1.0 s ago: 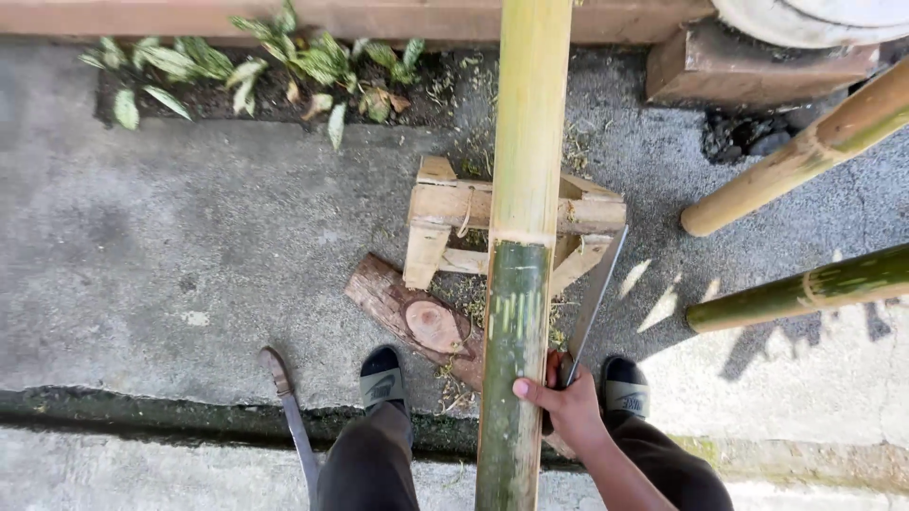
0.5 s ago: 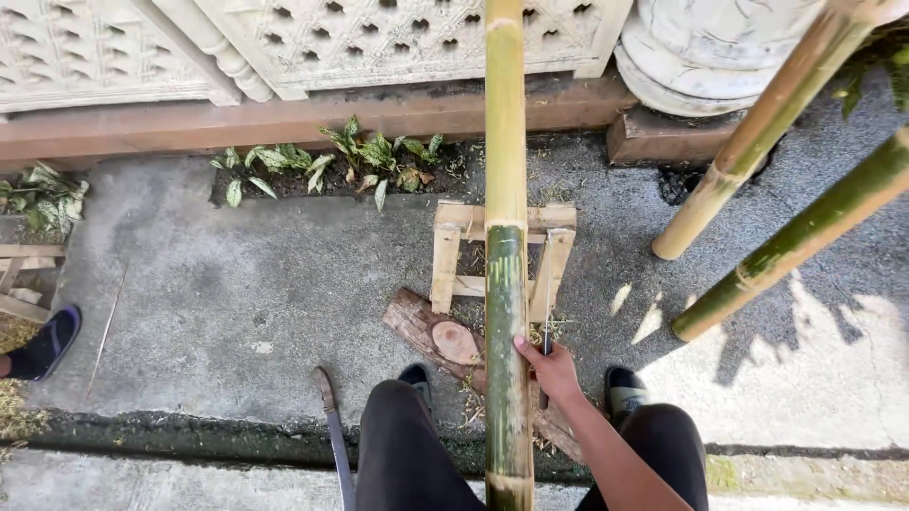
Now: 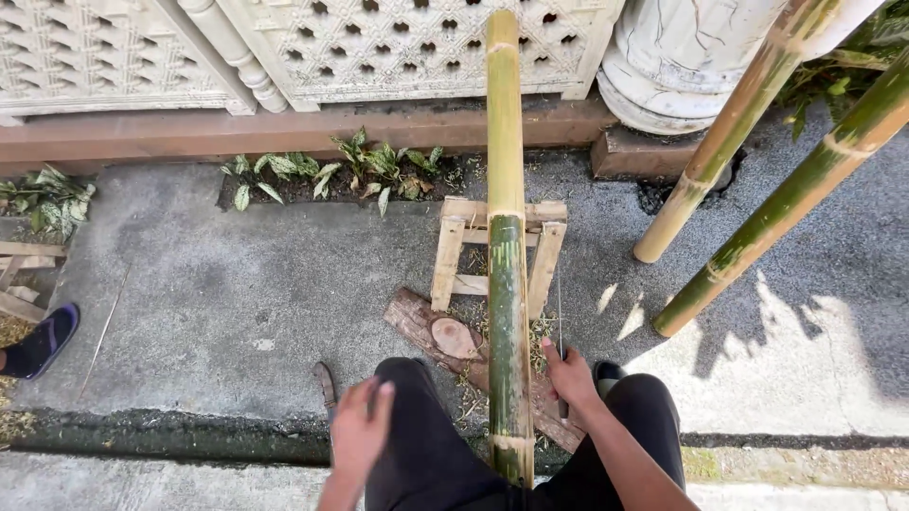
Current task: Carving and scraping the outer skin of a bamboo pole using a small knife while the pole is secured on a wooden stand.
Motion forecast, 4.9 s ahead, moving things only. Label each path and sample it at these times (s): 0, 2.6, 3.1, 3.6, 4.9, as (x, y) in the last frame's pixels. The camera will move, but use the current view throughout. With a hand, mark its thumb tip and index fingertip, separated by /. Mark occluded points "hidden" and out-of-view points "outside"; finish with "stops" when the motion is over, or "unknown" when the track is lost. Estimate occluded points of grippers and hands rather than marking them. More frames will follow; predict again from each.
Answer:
straight knife with dark handle: (560, 334) hidden hidden (826, 465) (529, 226)

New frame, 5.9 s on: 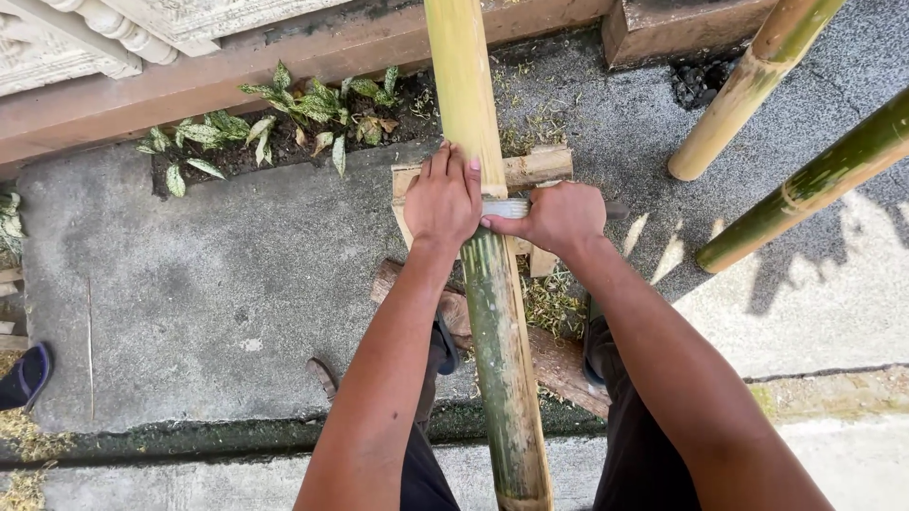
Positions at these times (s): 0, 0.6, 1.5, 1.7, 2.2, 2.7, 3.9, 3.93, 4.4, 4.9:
left hand: (472, 161)/(454, 149) (482, 150)/(460, 159) (502, 137)/(468, 147) (483, 156)/(458, 150) (486, 145)/(464, 158) (484, 162)/(453, 160) (484, 152)/(459, 167) (485, 152)/(460, 168) (496, 141)/(462, 164) (491, 146)/(461, 171)
right hand: (485, 230)/(544, 227) (480, 221)/(534, 228) (484, 209)/(530, 231) (490, 220)/(540, 226) (492, 220)/(544, 217) (491, 229)/(541, 233) (492, 223)/(543, 227) (492, 222)/(544, 225) (490, 207)/(532, 227) (487, 222)/(536, 230)

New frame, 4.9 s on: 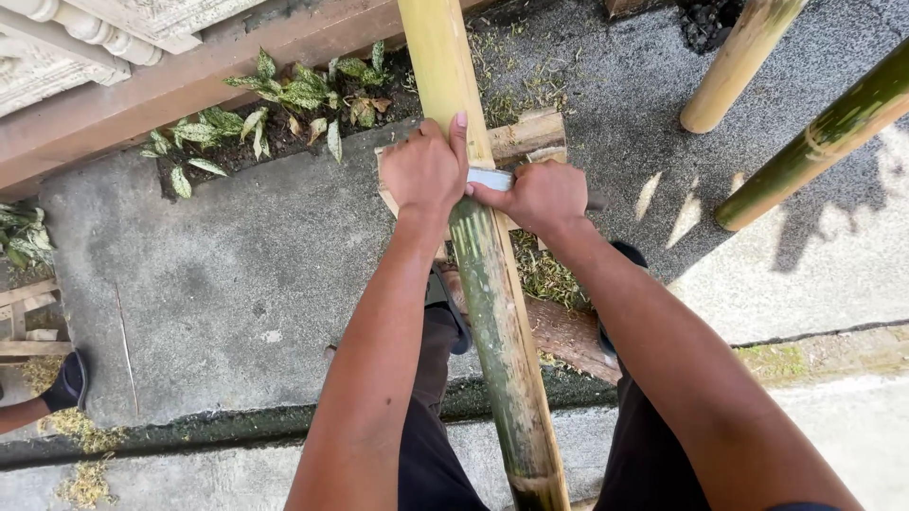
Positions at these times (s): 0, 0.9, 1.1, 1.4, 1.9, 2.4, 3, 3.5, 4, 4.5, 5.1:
left hand: (459, 118)/(435, 149) (485, 96)/(448, 150) (479, 119)/(443, 153) (469, 125)/(436, 151) (486, 99)/(450, 140) (483, 97)/(448, 135) (484, 107)/(450, 144) (496, 114)/(457, 152) (486, 108)/(453, 147) (442, 143)/(442, 151) (451, 111)/(445, 142)
right hand: (466, 201)/(522, 202) (469, 177)/(514, 199) (475, 194)/(520, 213) (475, 206)/(524, 211) (471, 183)/(511, 214) (474, 183)/(517, 197) (474, 190)/(514, 203) (483, 186)/(521, 214) (481, 186)/(521, 207) (475, 209)/(539, 192) (469, 193)/(535, 194)

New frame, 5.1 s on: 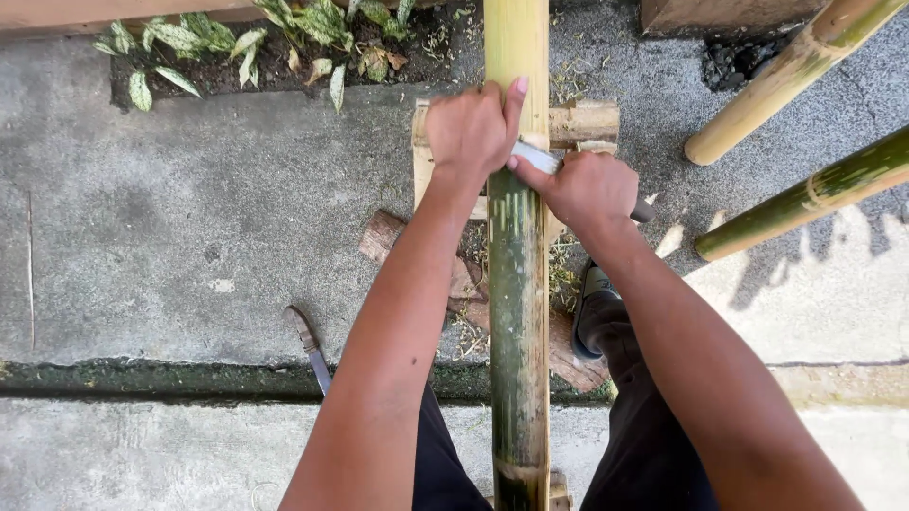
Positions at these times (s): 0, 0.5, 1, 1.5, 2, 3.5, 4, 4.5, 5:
left hand: (515, 85)/(491, 117) (501, 106)/(490, 122) (502, 109)/(493, 130) (487, 105)/(489, 121) (500, 106)/(492, 118) (493, 117)/(496, 139) (506, 92)/(499, 132) (507, 75)/(491, 113) (507, 92)/(492, 119)
right hand: (511, 174)/(568, 193) (519, 187)/(591, 198) (513, 184)/(584, 196) (510, 188)/(587, 198) (512, 178)/(589, 188) (514, 189)/(594, 199) (511, 168)/(579, 178) stops

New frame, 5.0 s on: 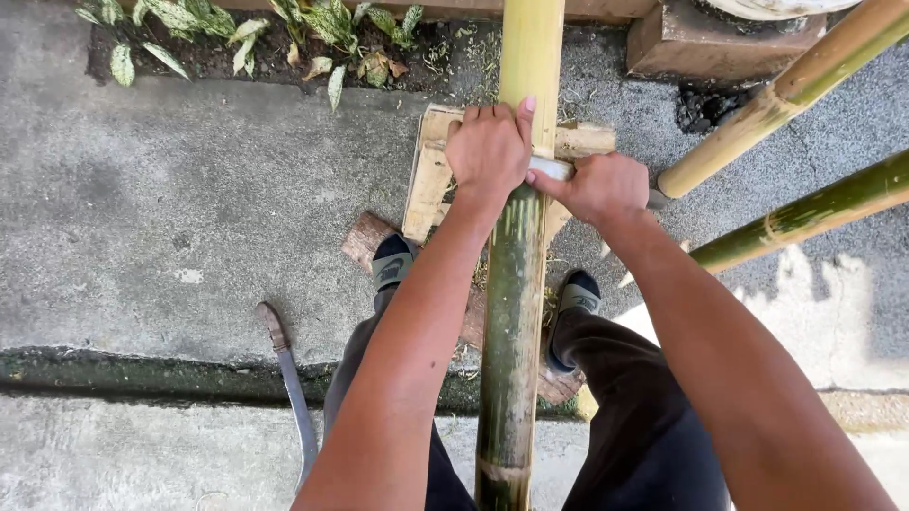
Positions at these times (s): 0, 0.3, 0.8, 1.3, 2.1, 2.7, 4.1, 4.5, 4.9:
straight knife with dark handle: (560, 169) (553, 170) (556, 174) (553, 169) (552, 168) (546, 155) (544, 157) (551, 176) (546, 170)
left hand: (526, 101)/(503, 126) (550, 86)/(513, 125) (535, 97)/(507, 128) (549, 84)/(510, 126) (493, 120)/(492, 130) (494, 86)/(492, 106) (506, 81)/(491, 117) (519, 107)/(494, 131) (494, 115)/(492, 125)
right hand: (527, 183)/(581, 192) (528, 170)/(571, 202) (526, 181)/(577, 196) (527, 171)/(574, 200) (518, 191)/(593, 199) (517, 172)/(589, 188) (510, 169)/(570, 185) (518, 181)/(581, 210) (510, 189)/(589, 199)

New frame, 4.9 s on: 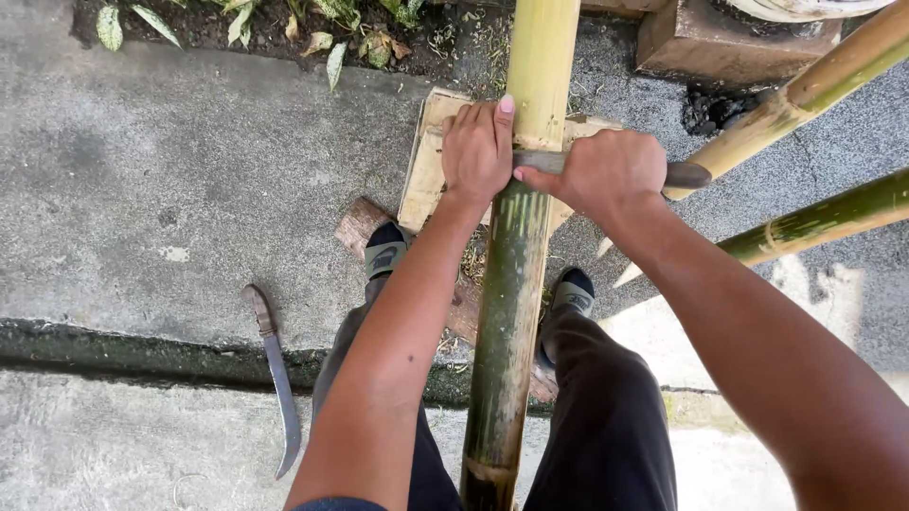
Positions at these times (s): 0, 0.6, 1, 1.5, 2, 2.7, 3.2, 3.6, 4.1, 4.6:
left hand: (503, 101)/(500, 112) (507, 92)/(504, 110) (518, 68)/(508, 100) (508, 97)/(508, 113) (521, 91)/(516, 108) (512, 89)/(517, 86) (513, 97)/(517, 87) (516, 58)/(518, 65) (500, 95)/(510, 88) (509, 80)/(511, 87)
right hand: (517, 181)/(598, 195) (524, 179)/(603, 196) (518, 158)/(589, 191) (520, 174)/(601, 191) (529, 168)/(606, 198) (531, 171)/(612, 193) (523, 177)/(602, 195) (525, 161)/(599, 189) (516, 173)/(596, 180) (510, 162)/(586, 192)

